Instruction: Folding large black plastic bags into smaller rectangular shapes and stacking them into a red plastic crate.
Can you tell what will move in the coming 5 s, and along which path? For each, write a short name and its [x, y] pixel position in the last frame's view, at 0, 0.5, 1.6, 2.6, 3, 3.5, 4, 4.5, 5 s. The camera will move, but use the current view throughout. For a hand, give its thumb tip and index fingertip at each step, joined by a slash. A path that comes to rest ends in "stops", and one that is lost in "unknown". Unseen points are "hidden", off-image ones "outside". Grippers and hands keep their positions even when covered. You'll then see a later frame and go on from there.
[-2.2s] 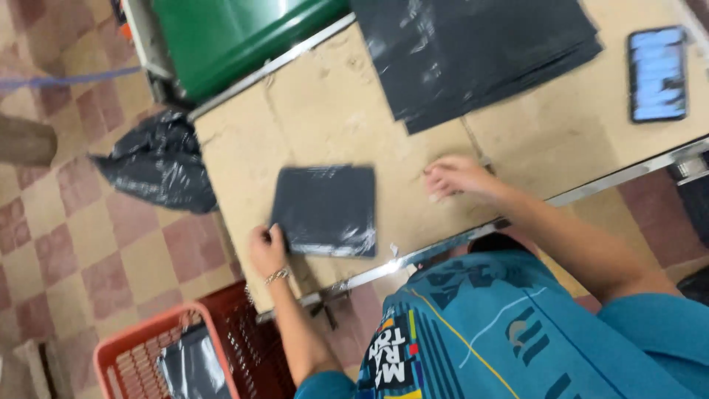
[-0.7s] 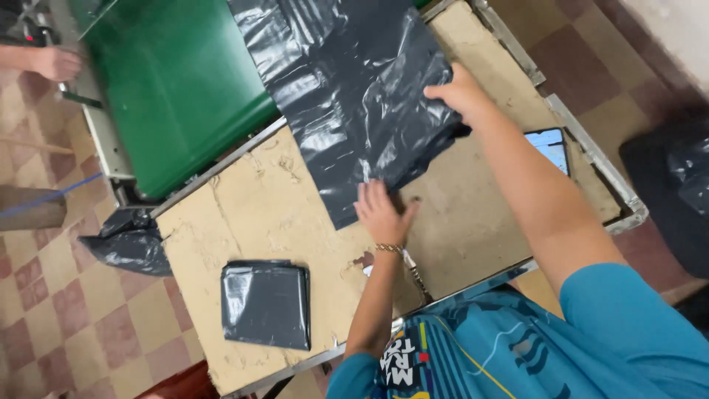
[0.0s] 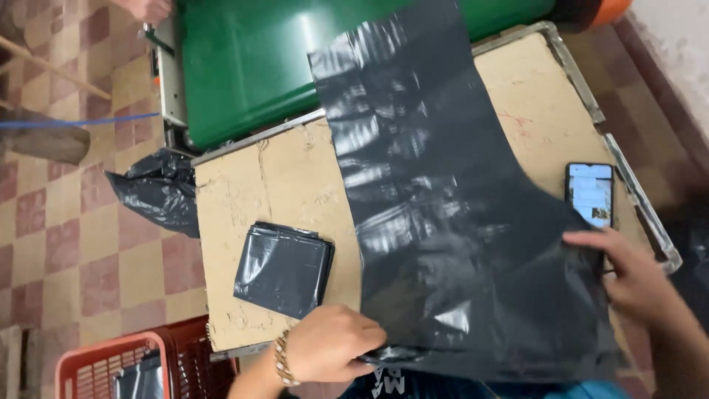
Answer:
black plastic bag: [284, 269] [284, 269] [284, 269] [284, 269] [284, 269] [284, 269] [284, 269] [284, 269] [254, 240]
black plastic bag: [449, 211] [411, 148] [406, 179] [426, 219] [430, 218] [467, 223] [468, 220] [356, 246] [268, 279]
left hand: [380, 355]/[362, 348] [290, 153]/[318, 162] [430, 193]/[416, 167] [347, 210]/[347, 211] [396, 292]/[391, 284] [409, 188]/[421, 214] [431, 209]/[414, 206] [308, 280]/[298, 278] [251, 259]/[234, 255]
right hand: [593, 266]/[567, 233] [461, 86]/[468, 81] [446, 108]/[470, 85] [516, 214]/[500, 218] [423, 289]/[407, 252] [482, 274]/[477, 272] [482, 255]/[483, 262] [408, 259]/[406, 254] [294, 287]/[307, 280]

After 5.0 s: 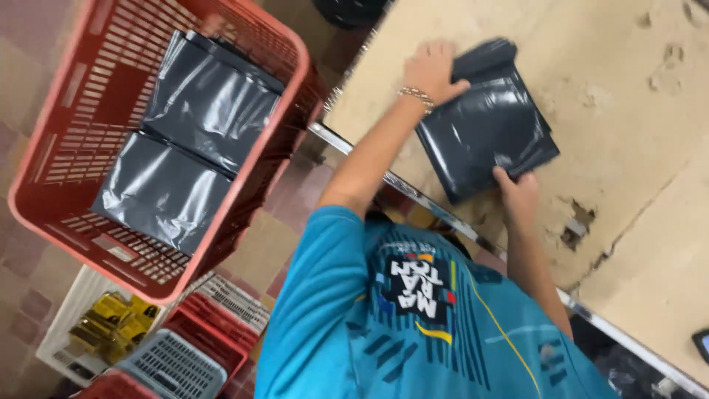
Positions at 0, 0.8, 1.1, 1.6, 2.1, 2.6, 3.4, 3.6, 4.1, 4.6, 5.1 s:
black plastic bag: [487, 133] [173, 93] [200, 107] [235, 95] hidden hidden hidden hidden hidden hidden hidden
left hand: [469, 85]/[452, 55] [77, 27]/[78, 60] [170, 59]/[156, 59] [191, 55]/[176, 55] [403, 95]/[405, 84] [630, 173]/[627, 175] [628, 163]/[630, 175] [630, 164]/[633, 176] [631, 153]/[629, 161] [644, 133]/[638, 140] outside/[694, 35]
right hand: [496, 167]/[501, 168] [228, 90]/[227, 54] [234, 111]/[216, 82] [253, 169]/[244, 169] [492, 204]/[484, 195] outside outside outside outside outside outside

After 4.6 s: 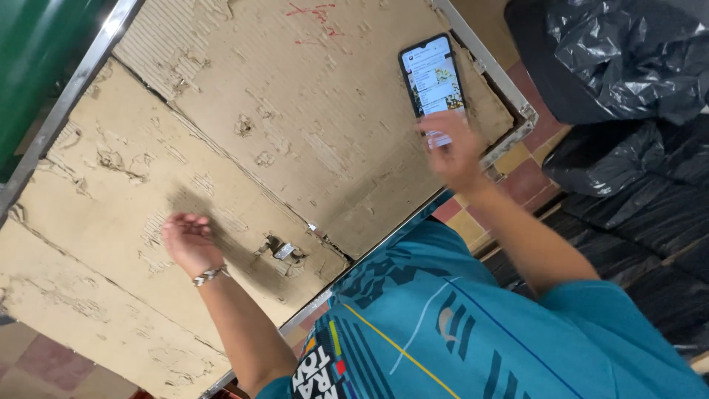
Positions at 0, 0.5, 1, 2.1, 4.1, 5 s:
black plastic bag: hidden hidden [31, 212] [100, 247] [110, 343] [95, 267]
black plastic bag: hidden hidden [155, 4] [231, 111] stops
left hand: [165, 222]/[175, 218] [21, 225]/[59, 186] [19, 217]/[21, 201] [212, 343]/[216, 317] outside [138, 352]/[136, 355]
right hand: [422, 136]/[411, 127] [163, 6]/[169, 4] [147, 14]/[155, 24] [483, 82]/[465, 68] outside [197, 271]/[200, 250]

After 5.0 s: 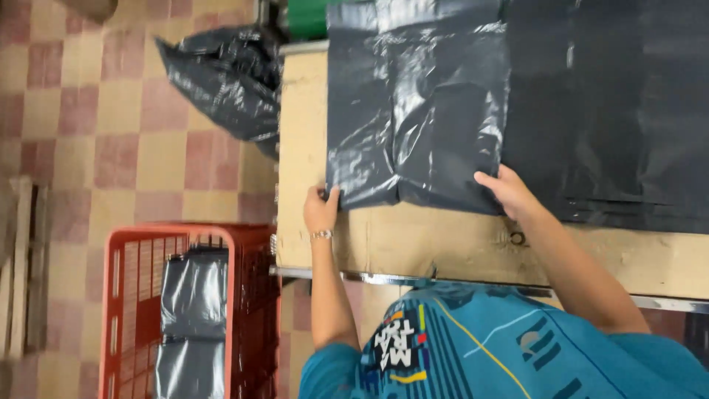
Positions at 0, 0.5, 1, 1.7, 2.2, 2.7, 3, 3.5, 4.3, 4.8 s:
black plastic bag: [415, 111] [405, 155] [400, 146] [402, 138] [397, 183] [403, 191] [390, 229] [411, 207] [356, 208] [356, 208]
black plastic bag: [609, 111] [609, 111] [609, 111] [609, 111] [609, 111] [609, 111] [609, 111] [609, 111] [606, 64] [627, 64]
left hand: [338, 188]/[326, 190] [324, 230]/[317, 229] [330, 204]/[310, 199] [388, 143]/[388, 129] [304, 137]/[324, 140] [344, 250]/[346, 237] [386, 285]/[380, 274] [361, 204]/[354, 205] [662, 173]/[662, 135] [599, 216]/[602, 177]
right hand: [472, 174]/[476, 166] [467, 204]/[473, 193] [470, 138]/[486, 130] [446, 57]/[455, 56] [475, 202]/[469, 206] [395, 266]/[392, 230] [379, 289]/[370, 276] [447, 242]/[439, 248] [677, 149]/[698, 159] outside

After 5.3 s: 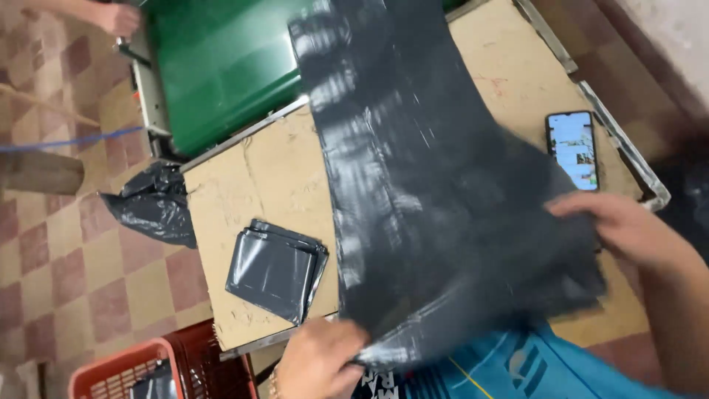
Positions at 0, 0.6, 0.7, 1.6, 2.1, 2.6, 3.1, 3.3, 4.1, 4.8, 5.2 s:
black plastic bag: [276, 272] [276, 272] [276, 272] [276, 272] [276, 272] [276, 272] [276, 272] [276, 272] [246, 231] hidden hidden
black plastic bag: [438, 194] [415, 163] [416, 165] [426, 187] [429, 179] [448, 194] [482, 192] [513, 199] [357, 221] outside outside
left hand: [370, 363]/[366, 348] [308, 122]/[309, 120] [323, 130]/[313, 131] [299, 166]/[328, 157] [386, 252]/[369, 237] [396, 164]/[405, 193] [411, 168]/[399, 162] [407, 191]/[404, 196] [248, 251]/[234, 244] unknown
right hand: [601, 225]/[555, 212] [433, 74]/[441, 69] [419, 73]/[442, 60] [469, 121]/[459, 124] [465, 210]/[448, 194] [442, 253]/[431, 230] [473, 211]/[480, 218] [487, 214]/[487, 199] [291, 278]/[311, 261] outside outside

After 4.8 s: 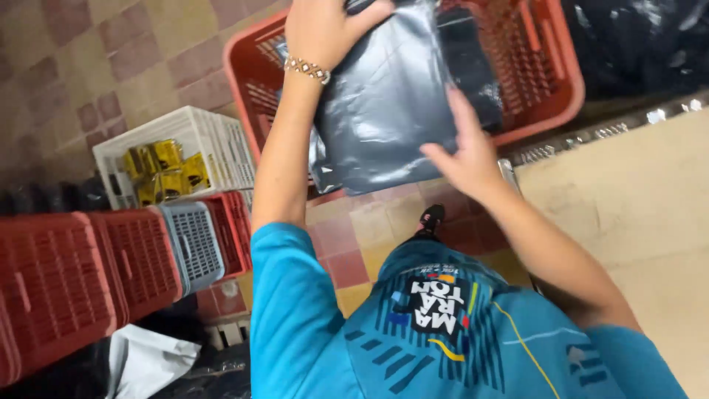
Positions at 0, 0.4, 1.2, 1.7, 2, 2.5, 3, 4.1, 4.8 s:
black plastic bag: [382, 100] [348, 126] hidden hidden hidden hidden hidden hidden hidden
right hand: [428, 146]/[452, 91] [384, 155]/[367, 139] [637, 381]/[638, 375] outside outside outside outside outside outside

